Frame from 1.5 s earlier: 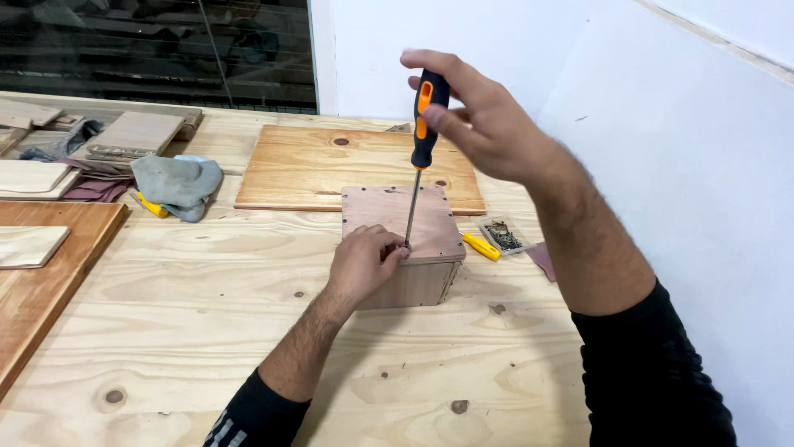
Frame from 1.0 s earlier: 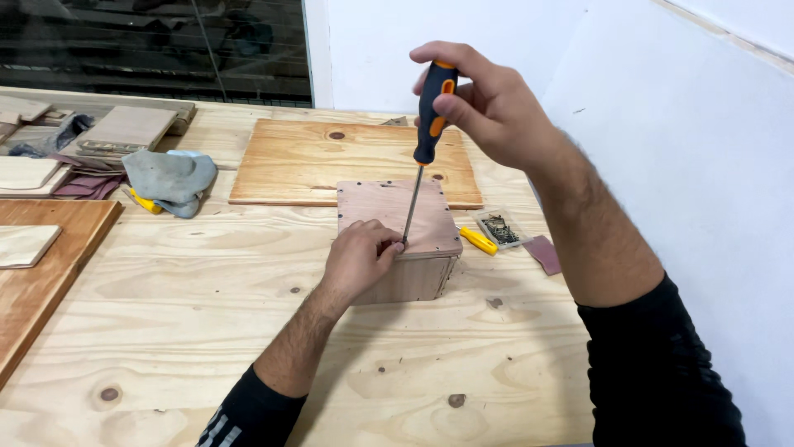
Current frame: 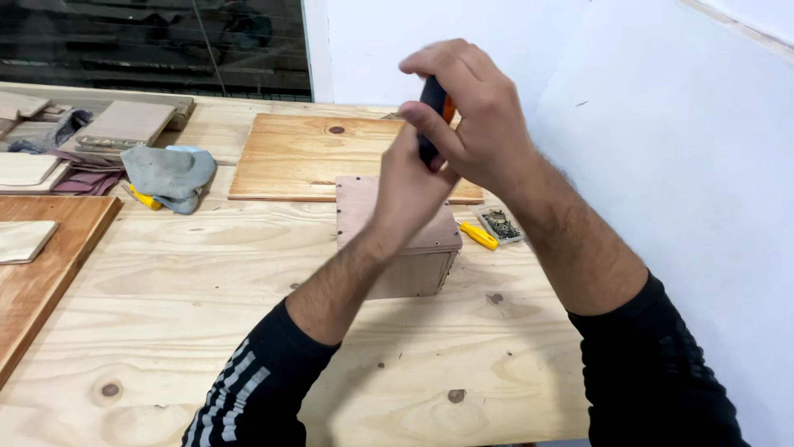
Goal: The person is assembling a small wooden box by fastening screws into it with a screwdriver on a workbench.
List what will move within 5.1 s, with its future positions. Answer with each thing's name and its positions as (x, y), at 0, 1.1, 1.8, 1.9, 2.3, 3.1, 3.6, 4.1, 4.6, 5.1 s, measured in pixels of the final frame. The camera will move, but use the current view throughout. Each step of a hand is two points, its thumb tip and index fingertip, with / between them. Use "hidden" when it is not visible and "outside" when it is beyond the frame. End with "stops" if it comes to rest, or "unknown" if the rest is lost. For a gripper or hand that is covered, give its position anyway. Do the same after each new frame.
black and orange screwdriver: (428, 149) (412, 143) (429, 149) (432, 150) (427, 157) (428, 142) (429, 149) (425, 160) (420, 160) (429, 151)
left hand: (461, 154)/(443, 149) (454, 152)/(421, 148) (460, 144)/(438, 147) (475, 170)/(448, 136) (462, 157)/(439, 141) (464, 134)/(435, 150) (458, 145)/(455, 151) (399, 231)/(389, 211) (389, 260)/(371, 228) (387, 257)/(370, 228)
right hand: (403, 106)/(404, 68) (430, 93)/(396, 59) (422, 93)/(449, 82) (414, 97)/(452, 93) (411, 115)/(448, 94) (424, 93)/(417, 87) (407, 81)/(431, 96) (433, 83)/(444, 113) (425, 77)/(433, 112) (442, 61)/(434, 101)

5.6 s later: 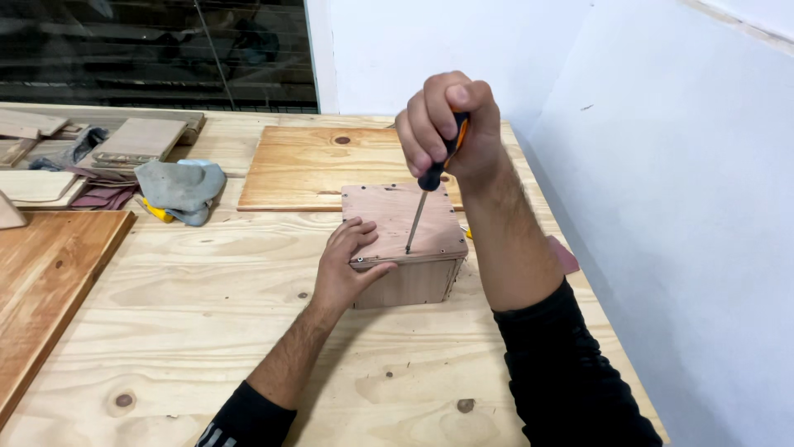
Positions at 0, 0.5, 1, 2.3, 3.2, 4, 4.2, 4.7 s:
black and orange screwdriver: (433, 171) (421, 165) (425, 167) (418, 155) (416, 164) (416, 160) (425, 161) (423, 162)
right hand: (445, 100)/(451, 133) (426, 83)/(426, 114) (429, 94)/(426, 131) (415, 60)/(412, 91) (412, 78)/(419, 113) (417, 63)/(409, 103) (435, 77)/(428, 106) (428, 82)/(421, 112)

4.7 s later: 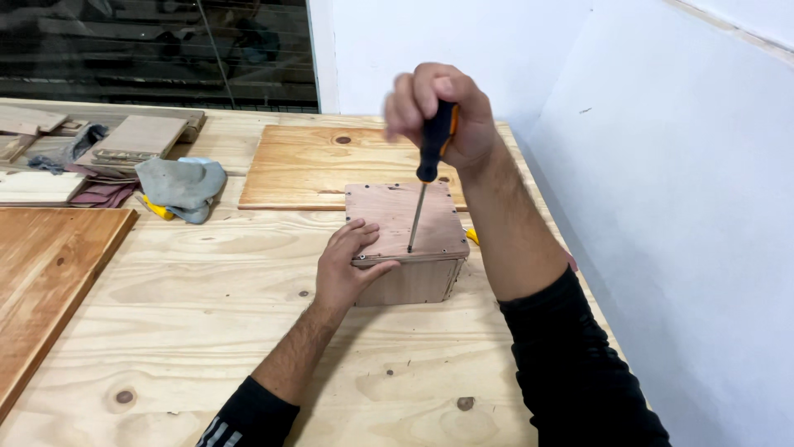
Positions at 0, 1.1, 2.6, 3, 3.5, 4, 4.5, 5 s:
left hand: (396, 264)/(376, 236) (396, 264)/(375, 236) (398, 264)/(377, 236) (396, 264)/(376, 238) (395, 262)/(375, 234) (395, 250)/(379, 243) (469, 85)/(462, 113) (477, 69)/(455, 111)
right hand: (436, 86)/(428, 115) (439, 87)/(425, 101) (441, 90)/(449, 123) (414, 70)/(414, 98) (425, 69)/(426, 103) (440, 61)/(425, 89) (435, 158)/(425, 173) (434, 236)/(426, 219)

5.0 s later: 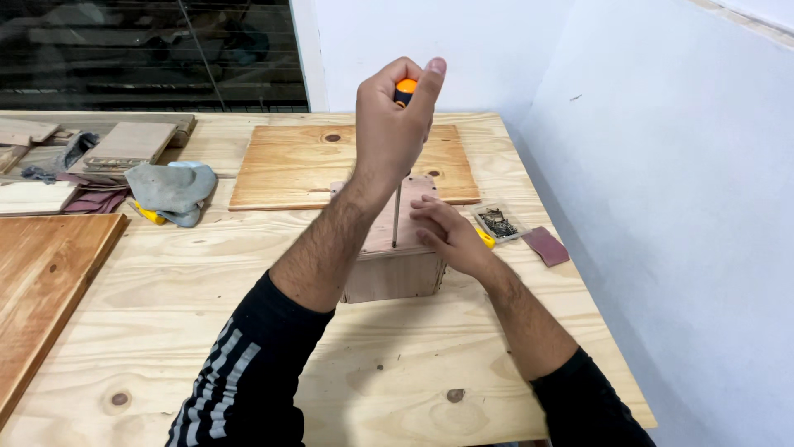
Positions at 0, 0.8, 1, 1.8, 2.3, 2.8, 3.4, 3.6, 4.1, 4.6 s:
black and orange screwdriver: (401, 161) (409, 160) (403, 159) (389, 156) (400, 155) (395, 156) (382, 159) (382, 164) (405, 159) (401, 161)
left hand: (439, 62)/(422, 105) (441, 74)/(438, 111) (439, 61)/(420, 104) (417, 77)/(379, 97) (445, 65)/(412, 98) (424, 57)/(404, 98) (413, 56)/(381, 101) (405, 82)/(382, 112) (442, 65)/(424, 98) (434, 51)/(417, 103)
right hand: (419, 231)/(411, 215) (413, 258)/(410, 219) stops

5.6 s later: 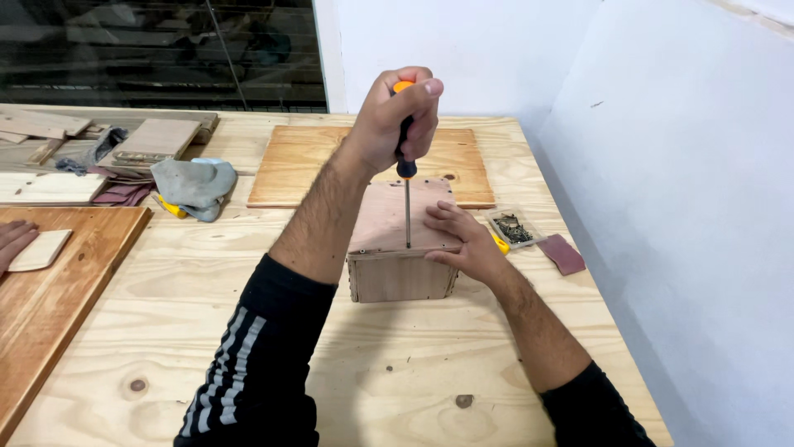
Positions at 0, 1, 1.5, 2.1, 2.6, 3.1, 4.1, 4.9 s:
black and orange screwdriver: (407, 165) (414, 163) (418, 164) (407, 159) (413, 163) (424, 165) (410, 162) (418, 160)
left hand: (442, 85)/(415, 113) (446, 56)/(435, 99) (462, 78)/(436, 110) (437, 59)/(415, 93) (437, 62)/(428, 100) (469, 88)/(446, 107) (438, 58)/(416, 110) (463, 84)/(436, 104)
right hand: (428, 256)/(426, 220) (427, 255)/(427, 218) (427, 258)/(426, 220) (428, 257)/(426, 220) (429, 255)/(429, 218) (429, 255)/(428, 219) (429, 256)/(428, 218) (452, 229)/(426, 219)

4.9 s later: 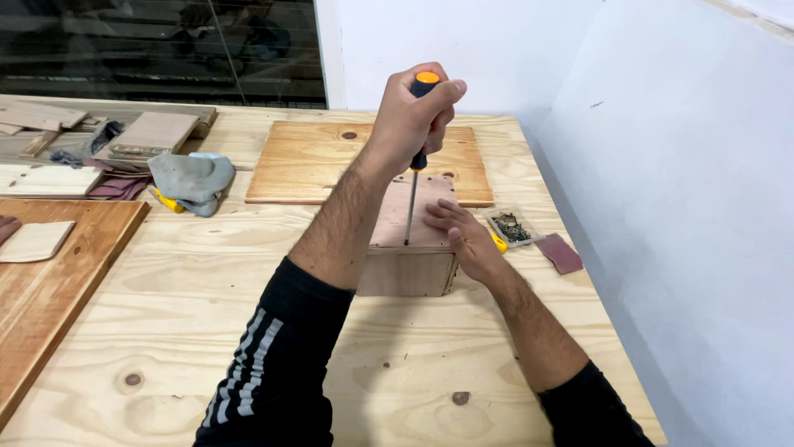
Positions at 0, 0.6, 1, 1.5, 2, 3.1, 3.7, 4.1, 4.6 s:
black and orange screwdriver: (418, 159) (434, 164) (408, 165) (420, 166) (424, 163) (409, 163) (412, 170) (405, 174) (404, 175)
left hand: (464, 85)/(436, 104) (495, 101)/(461, 116) (446, 91)/(421, 111) (465, 110)/(437, 119) (456, 72)/(471, 61) (387, 267)/(372, 227) stops
right hand: (450, 228)/(425, 219) (449, 229)/(426, 221) (448, 228)/(424, 218) (451, 232)/(427, 222) (430, 107)/(415, 87) (409, 66)/(400, 104) (413, 81)/(411, 115) (404, 83)/(398, 120) (402, 88)/(393, 125)

